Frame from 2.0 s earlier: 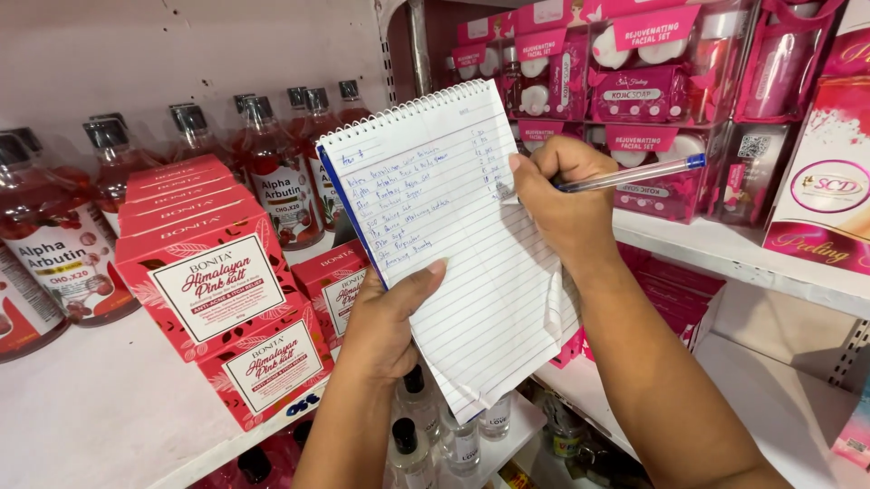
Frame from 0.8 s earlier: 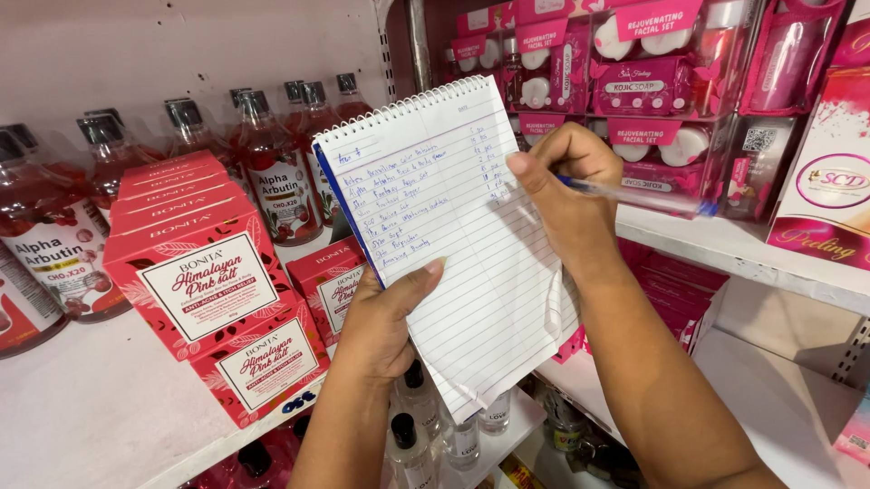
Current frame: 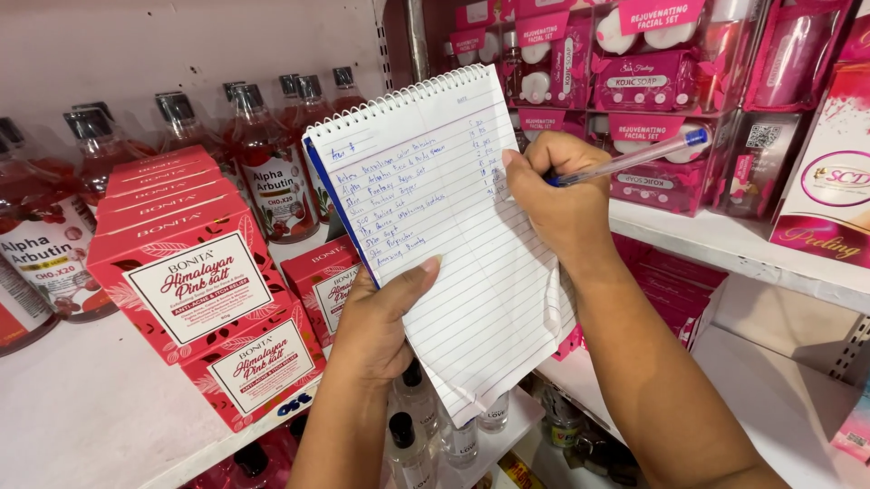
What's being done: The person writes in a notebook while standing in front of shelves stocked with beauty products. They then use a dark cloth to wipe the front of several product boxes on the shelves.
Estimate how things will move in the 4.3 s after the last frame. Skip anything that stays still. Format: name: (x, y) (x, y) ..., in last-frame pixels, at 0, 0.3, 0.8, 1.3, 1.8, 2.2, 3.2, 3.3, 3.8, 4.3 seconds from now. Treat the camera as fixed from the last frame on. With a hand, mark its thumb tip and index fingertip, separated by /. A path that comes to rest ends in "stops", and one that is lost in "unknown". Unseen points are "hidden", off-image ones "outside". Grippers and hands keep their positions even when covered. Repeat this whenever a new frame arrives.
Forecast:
spiral notebook: (442, 240) (442, 239) (442, 241) (444, 240) (445, 239) (447, 225) (20, 368) outside outside (52, 408)
blue ballpoint pen: (612, 166) (612, 166) (610, 170) (609, 172) (615, 169) (643, 173) (237, 267) (168, 332) (36, 483) outside
left hand: (433, 267)/(425, 233) (433, 265)/(425, 233) (432, 266)/(426, 235) (434, 265)/(425, 235) (433, 264)/(425, 233) (433, 265)/(428, 233) outside outside outside outside
right hand: (507, 159)/(541, 191) (511, 153)/(540, 185) (510, 152)/(536, 184) (513, 154)/(540, 186) (517, 152)/(543, 185) (646, 120)/(594, 160) (321, 307)/(355, 307) (261, 353)/(309, 342) outside/(199, 459) (15, 480)/(116, 450)

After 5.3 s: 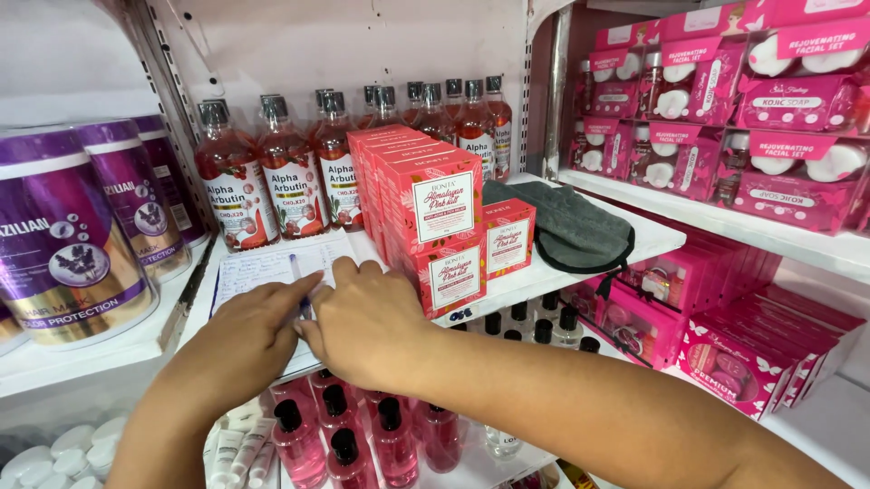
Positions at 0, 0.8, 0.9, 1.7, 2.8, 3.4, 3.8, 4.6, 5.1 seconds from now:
spiral notebook: (279, 299) (277, 317) (285, 316) (285, 316) (285, 316) (285, 316) (285, 316) hidden hidden
blue ballpoint pen: (300, 288) hidden hidden (245, 323) (245, 323) (245, 323) hidden hidden hidden
dark gray cloth: (568, 225) (568, 225) (568, 225) (568, 225) (568, 225) (585, 237) (695, 252) outside outside
left hand: (290, 325)/(313, 272) (270, 327)/(279, 262) (275, 321)/(280, 251) (629, 358)/(663, 262) (690, 321)/(719, 261) (638, 274)/(660, 222) (711, 294)/(738, 251) outside outside
right hand: (303, 329)/(335, 305) (330, 361)/(327, 307) (345, 372)/(324, 304) (640, 346)/(654, 288) (615, 254)/(633, 163) (581, 236)/(573, 198) (702, 256)/(717, 209) outside outside

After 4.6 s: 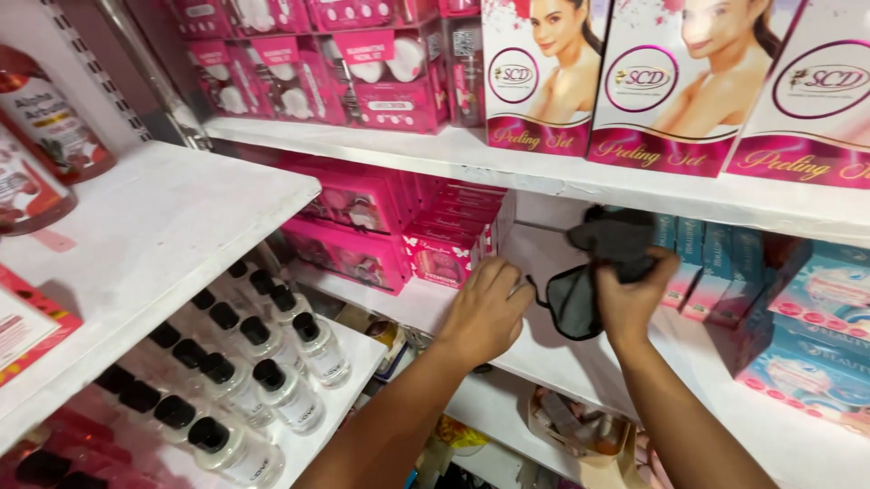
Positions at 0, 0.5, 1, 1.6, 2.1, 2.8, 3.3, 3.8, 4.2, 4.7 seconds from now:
dark gray cloth: (601, 265) (690, 280) (666, 292) (549, 293) (525, 319) (337, 327) (357, 298) (454, 275) (377, 300) (394, 280)
blue and pink Beautywise box: (580, 248) (580, 248) (619, 252) (507, 305) (470, 320) hidden hidden (278, 320) (331, 326) (319, 340)
left hand: (514, 311)/(525, 297) (584, 275)/(577, 237) (614, 275)/(611, 244) (523, 303)/(500, 275) (476, 324)/(463, 295) (412, 349)/(399, 309) (398, 349)/(386, 321) (370, 316)/(339, 280) (397, 308)/(389, 279) (355, 316)/(357, 280)
right hand: (598, 262)/(636, 249) (707, 265)/(768, 244) (672, 288)/(715, 259) (555, 295)/(582, 264) (510, 310)/(525, 285) (381, 313)/(358, 255) (390, 278)/(373, 235) (456, 273)/(473, 244) (374, 317)/(396, 235) (421, 274)/(419, 232)

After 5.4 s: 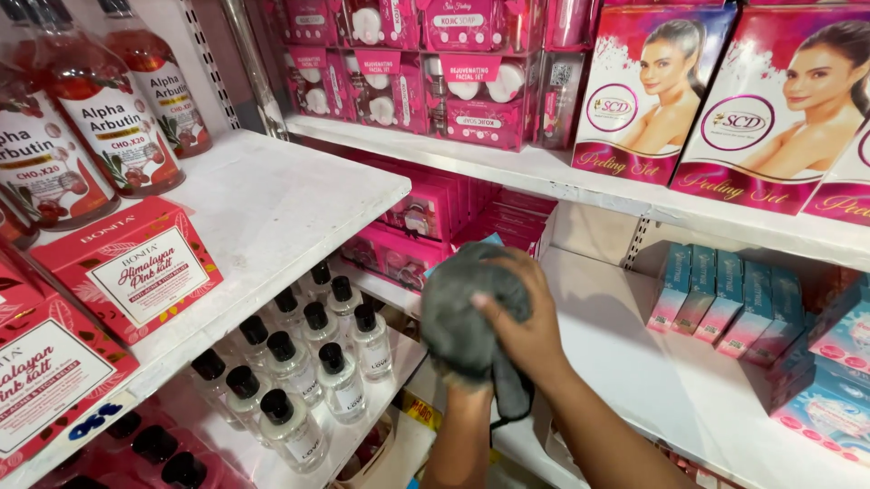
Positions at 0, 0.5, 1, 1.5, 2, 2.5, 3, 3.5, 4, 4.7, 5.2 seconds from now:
dark gray cloth: (473, 319) (526, 330) (564, 271) (472, 321) (501, 303) (494, 334) (563, 295) (529, 307) (552, 305) (608, 358) (608, 358)
blue and pink Beautywise box: (469, 292) (469, 289) (498, 286) (468, 303) (471, 313) (470, 277) (482, 306) (476, 321) (500, 310) (548, 303) (572, 267)
left hand: (463, 307)/(451, 289) (437, 304)/(427, 282) (485, 306)/(416, 288) (459, 305)/(466, 282) (469, 309)/(469, 300) (442, 305)/(488, 290) (480, 335)/(468, 302) (480, 346)/(478, 311) (494, 343)/(490, 309) (529, 336)/(529, 302) (550, 321)/(527, 271)
right hand: (470, 314)/(485, 270) (548, 272)/(522, 272) (529, 283)/(527, 268) (472, 321)/(487, 280) (494, 293)/(493, 254) (502, 350)/(498, 304) (574, 282)/(577, 248) (531, 293)/(511, 253) (555, 309)/(566, 266) (574, 319)/(572, 266) (598, 279)/(603, 259)

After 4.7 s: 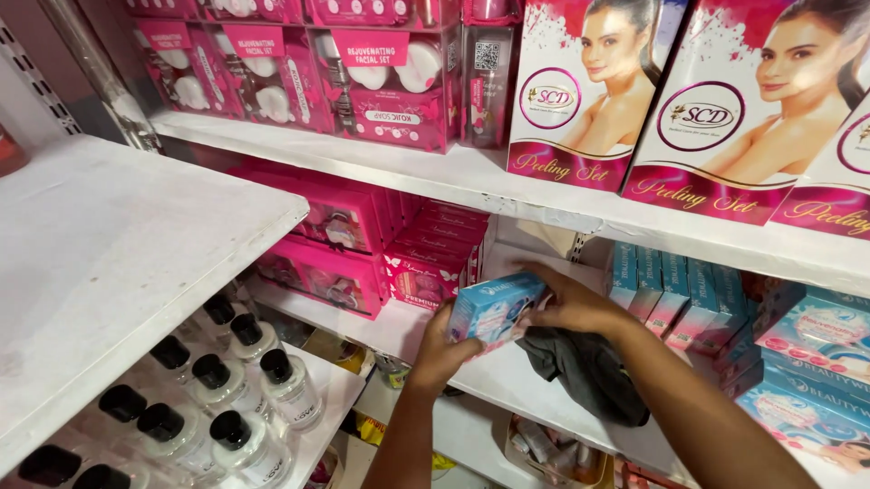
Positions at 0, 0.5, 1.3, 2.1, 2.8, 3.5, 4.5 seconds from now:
dark gray cloth: (582, 369) (582, 369) (582, 369) (654, 358) (689, 341) (466, 373) (531, 355)
blue and pink Beautywise box: (498, 311) (519, 257) (518, 236) (537, 249) stops
blue and pink Beautywise box: (621, 276) (621, 276) (621, 276) (621, 276) (592, 294) (406, 379) (420, 329)
left hand: (480, 343)/(477, 303) (502, 320)/(472, 268) (497, 326)/(475, 281) (555, 307)/(570, 277) (579, 304)/(562, 277) (390, 319)/(380, 295) (372, 295)/(325, 272)
right hand: (527, 318)/(520, 257) (548, 265)/(551, 243) (536, 240)/(557, 225) (630, 339)/(648, 301) (656, 307)/(685, 267) (416, 295)/(439, 231) (482, 302)/(498, 229)

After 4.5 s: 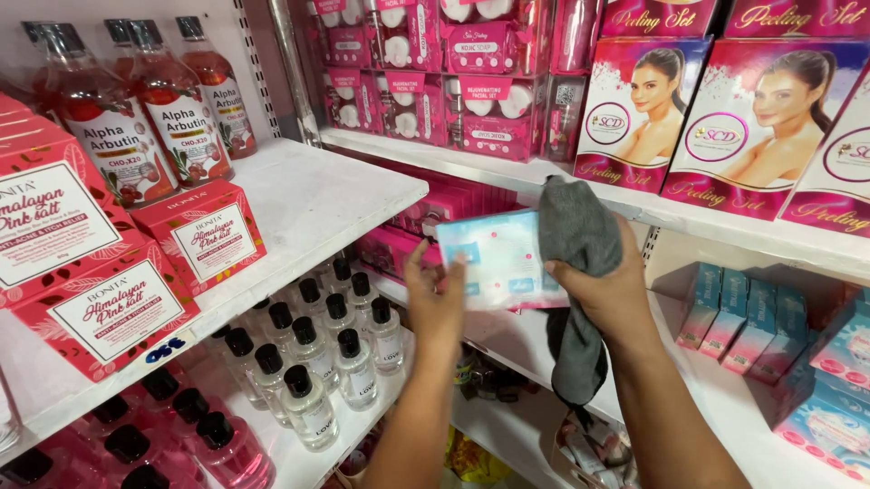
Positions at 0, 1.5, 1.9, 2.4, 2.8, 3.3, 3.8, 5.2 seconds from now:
dark gray cloth: (580, 272) (545, 286) (551, 265) (524, 280) (497, 319) (541, 301) (622, 334) (625, 357)
blue and pink Beautywise box: (500, 261) (468, 287) (465, 283) (471, 297) (479, 273) (495, 289) (531, 311) (584, 272)
left hand: (460, 260)/(425, 243) (405, 278)/(459, 267) (459, 308)/(448, 276) (479, 320)/(466, 293) (465, 306)/(483, 301) (499, 317)/(493, 302) (526, 335)/(516, 312) (575, 353)/(567, 297)
right hand: (549, 269)/(568, 217) (526, 262)/(523, 227) (538, 238)/(549, 214) (501, 274)/(512, 242) (487, 326)/(509, 287) (534, 300)/(566, 277) (602, 333)/(627, 299) (606, 285)/(621, 278)

